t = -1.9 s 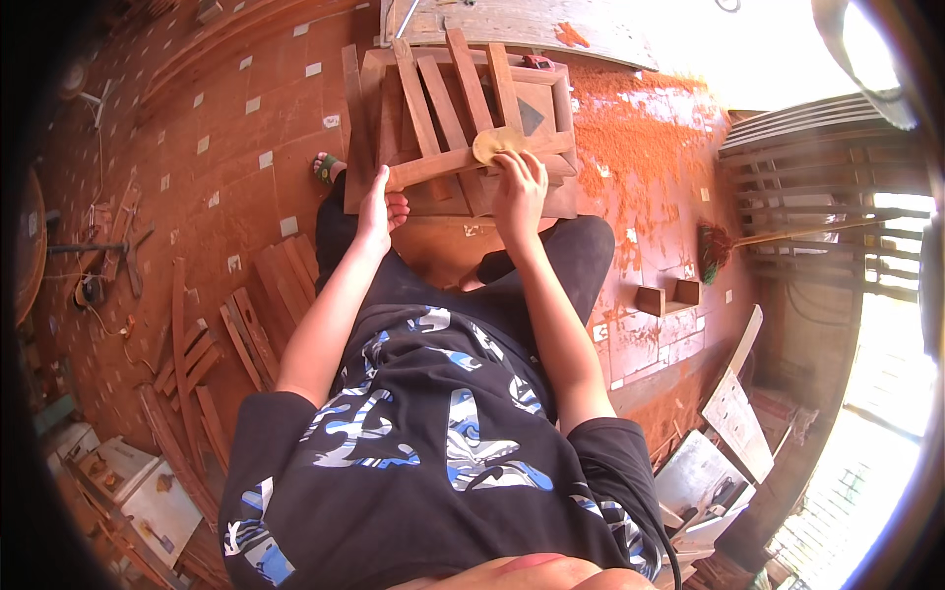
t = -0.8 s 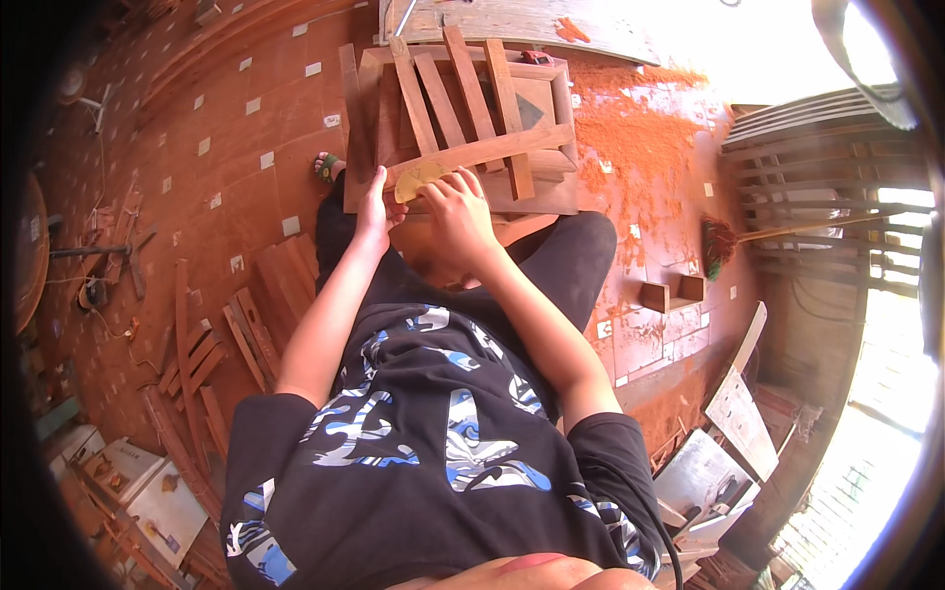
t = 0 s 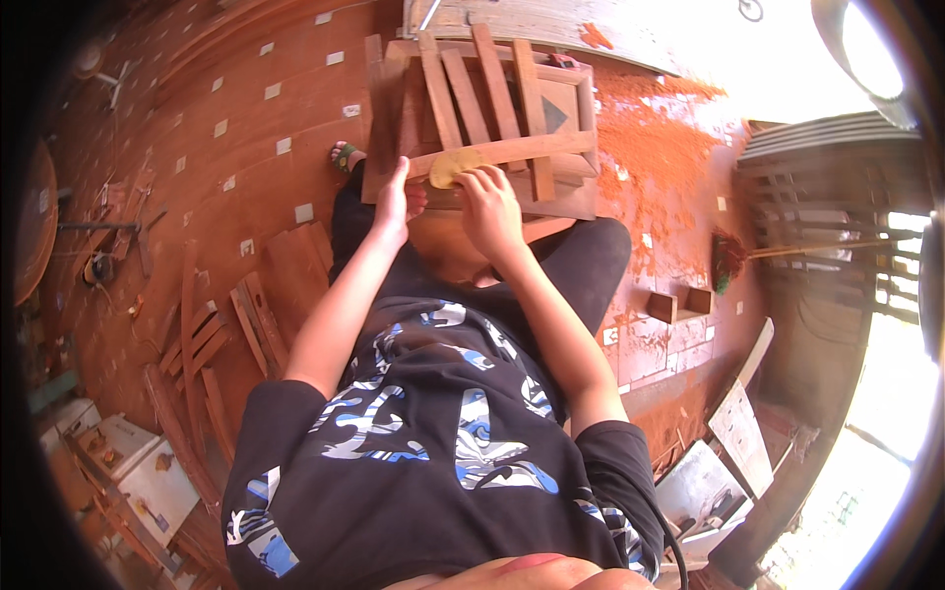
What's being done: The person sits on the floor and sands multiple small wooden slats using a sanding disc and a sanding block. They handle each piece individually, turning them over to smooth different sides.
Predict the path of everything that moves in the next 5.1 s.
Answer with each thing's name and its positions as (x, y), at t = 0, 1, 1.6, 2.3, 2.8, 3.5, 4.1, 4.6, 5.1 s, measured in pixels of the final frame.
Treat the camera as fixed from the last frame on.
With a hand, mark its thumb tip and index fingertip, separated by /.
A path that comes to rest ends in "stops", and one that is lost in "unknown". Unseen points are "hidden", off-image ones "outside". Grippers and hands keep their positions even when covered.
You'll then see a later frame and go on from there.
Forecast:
round yellow sanding disc: (456, 168) (551, 147) (553, 141) (525, 153) (566, 153) (471, 174) (490, 160) (531, 153) (494, 151)
left hand: (402, 155)/(417, 186) (422, 139)/(440, 164) (431, 141)/(448, 153) (424, 142)/(441, 150) (417, 149)/(439, 162) (401, 160)/(421, 183) stops
right hand: (462, 192)/(459, 179) (540, 150)/(544, 145) (544, 145)/(542, 139) (522, 162)/(518, 153) (560, 166)/(560, 150) (490, 193)/(479, 171) (491, 180)/(485, 158) (530, 173)/(523, 147) (497, 173)/(487, 154)

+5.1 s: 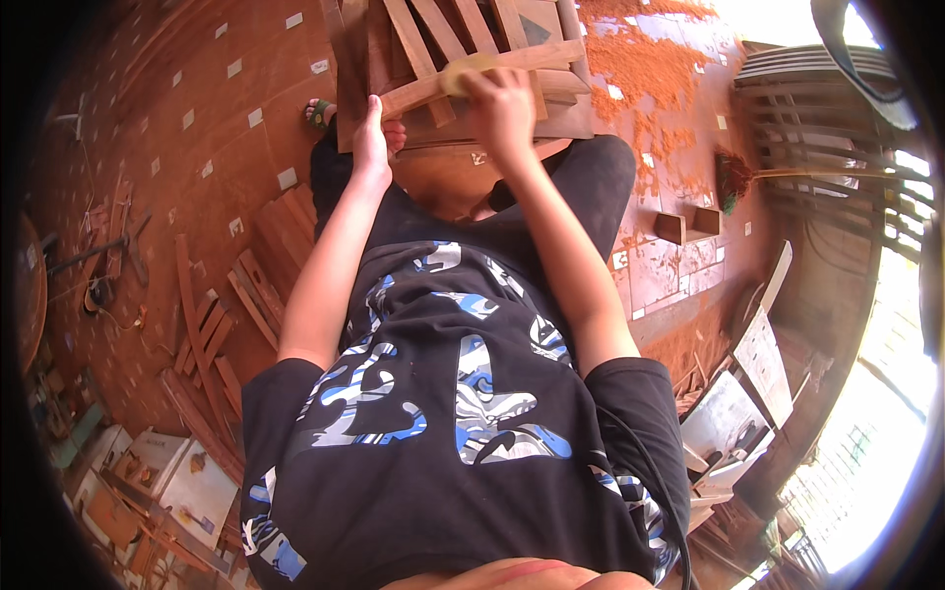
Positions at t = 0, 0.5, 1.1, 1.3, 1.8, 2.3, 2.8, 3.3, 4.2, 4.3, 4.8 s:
round yellow sanding disc: (471, 75) (409, 113) (443, 91) (452, 91) (477, 78) (489, 72) (491, 69) (428, 100) (493, 72) (493, 75) (433, 99)
left hand: (370, 95)/(393, 118) (367, 93)/(397, 111) (368, 97)/(395, 119) (367, 96)/(392, 121) (368, 97)/(394, 118) (369, 96)/(393, 121) (369, 95)/(394, 122) (368, 96)/(395, 121) (358, 111)/(369, 113) (396, 165)/(439, 160) (430, 578)/(513, 555)
right hand: (478, 98)/(464, 78) (412, 145)/(405, 118) (451, 113)/(437, 90) (460, 114)/(442, 90) (470, 99)/(465, 86) (484, 90)/(482, 82) (493, 88)/(488, 79) (446, 117)/(440, 105) (497, 92)/(494, 83) (494, 97)/(492, 87) (457, 122)/(439, 108)

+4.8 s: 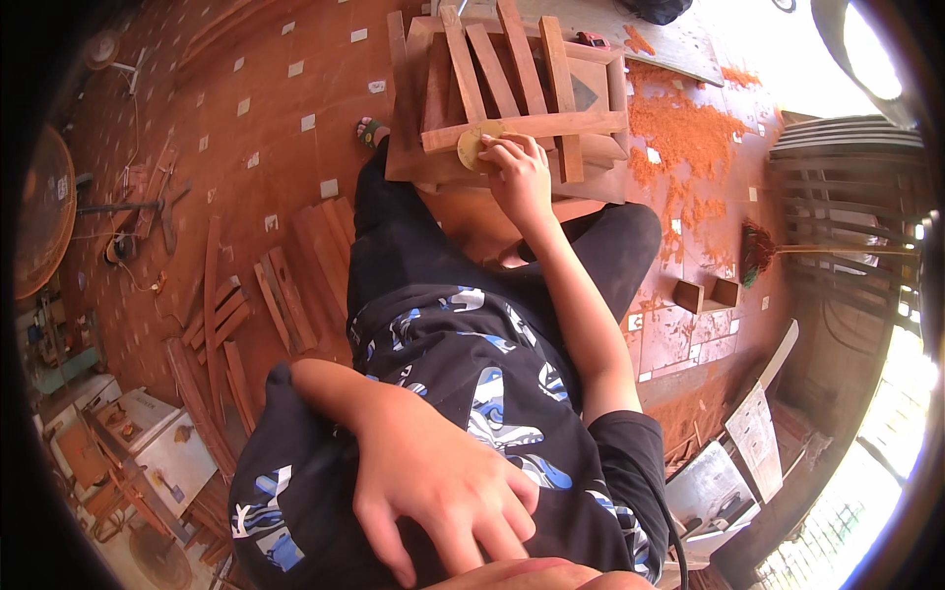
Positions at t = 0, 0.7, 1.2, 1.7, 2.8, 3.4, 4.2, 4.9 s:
round yellow sanding disc: (483, 146) (541, 125) (532, 124) (489, 141) (568, 128) stops
left hand: (402, 577)/(482, 571) (465, 546)/(542, 505) (527, 199)/(521, 175) (460, 159)/(447, 119) (481, 193)/(450, 127) (481, 194)/(448, 127) (481, 192)/(447, 127) (461, 168)/(440, 118)
right hand: (501, 171)/(487, 156) (533, 148)/(532, 137) (529, 149)/(527, 139) (496, 166)/(490, 153) (561, 144)/(561, 132) (567, 141)/(570, 127) (560, 144)/(562, 128) (552, 146)/(555, 129)

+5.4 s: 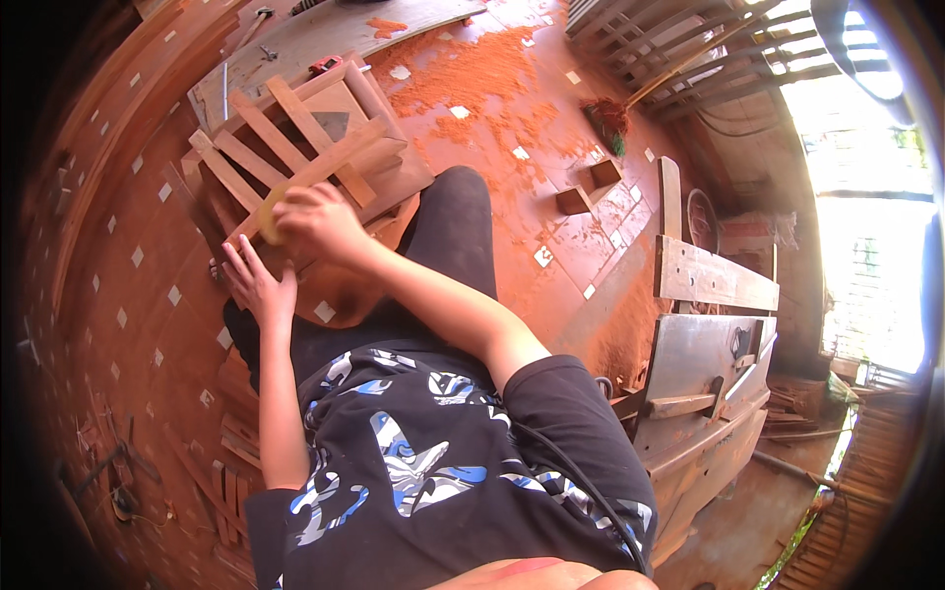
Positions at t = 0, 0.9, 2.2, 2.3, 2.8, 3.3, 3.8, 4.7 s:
round yellow sanding disc: (281, 212) (368, 134) (330, 152) (348, 146) (333, 145) (271, 223) (277, 213) (293, 206)
left hand: (285, 262)/(241, 233) (304, 262)/(248, 232) (274, 255)/(243, 230) (277, 253)/(245, 230) (278, 254)/(248, 234) (276, 254)/(241, 230) (283, 244)/(279, 214) (283, 240)/(276, 214)
right hand: (298, 235)/(289, 226) (369, 155)/(366, 144) (336, 178)/(328, 166) (348, 167)/(343, 157) (343, 173)/(332, 159) (304, 236)/(280, 233) (301, 223)/(282, 217) outside

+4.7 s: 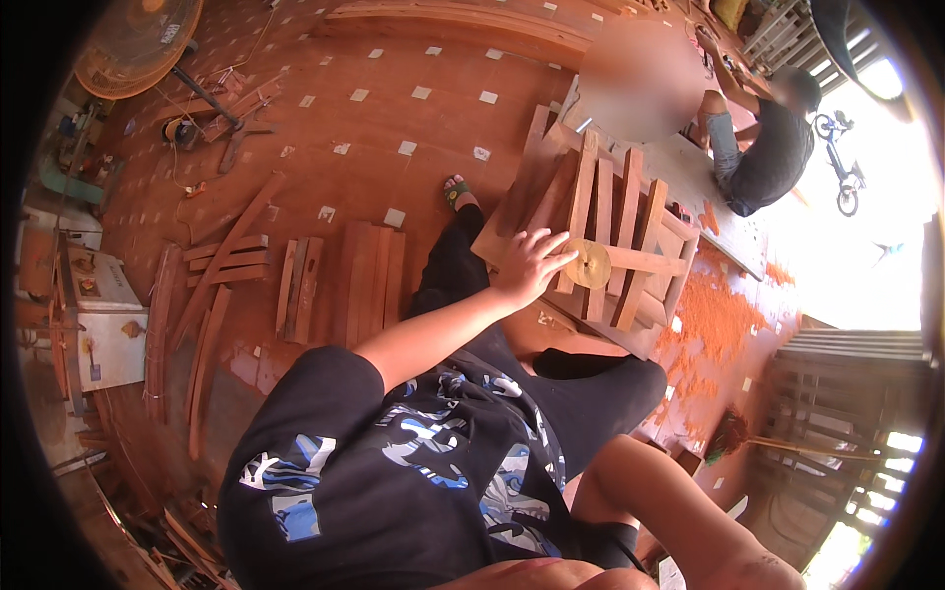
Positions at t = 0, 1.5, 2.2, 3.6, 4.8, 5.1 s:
round yellow sanding disc: (588, 264) (598, 250) hidden (567, 236) stops
wooden slat: (611, 257) (600, 257) (594, 258) (604, 252) stops
left hand: (554, 267)/(576, 252) (612, 269)/(626, 235) (638, 278)/(642, 236) (583, 258)/(589, 226) stops
right hand: outside (582, 332)/(637, 334) (575, 332)/(627, 340) (575, 336)/(629, 336) (677, 295)/(659, 309) (681, 298)/(662, 309)

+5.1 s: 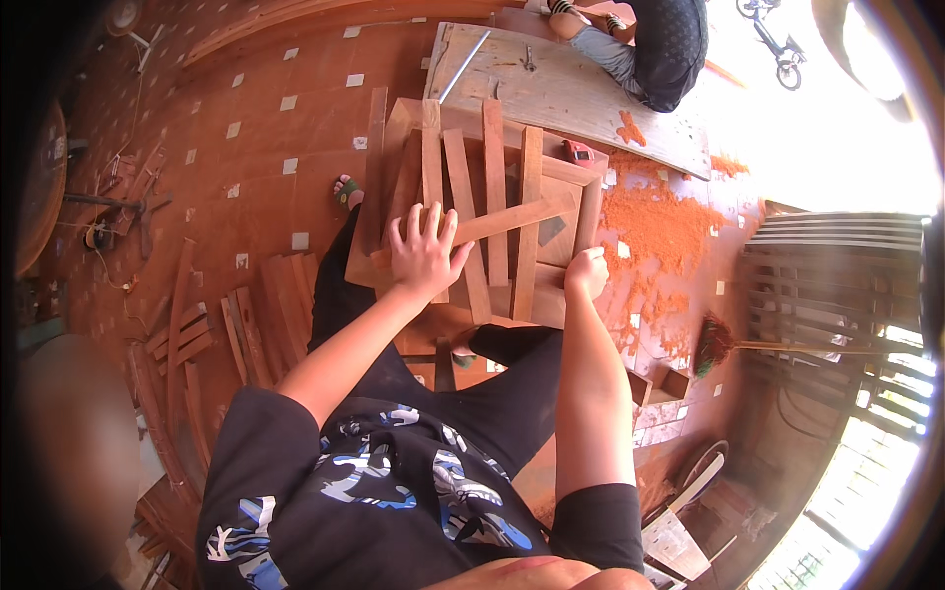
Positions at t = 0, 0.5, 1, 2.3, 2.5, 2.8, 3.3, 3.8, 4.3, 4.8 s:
round yellow sanding disc: (428, 232) (463, 222) hidden (437, 243) (465, 229) (506, 208) (424, 249) (516, 199) (421, 256) (539, 198)
left hand: (465, 242)/(448, 211) (496, 239)/(489, 204) (505, 241)/(509, 200) (455, 265)/(463, 224) (505, 245)/(511, 203) (527, 234)/(532, 193) (449, 272)/(452, 228) (542, 227)/(557, 191) (442, 281)/(461, 242) (560, 222)/(581, 193)

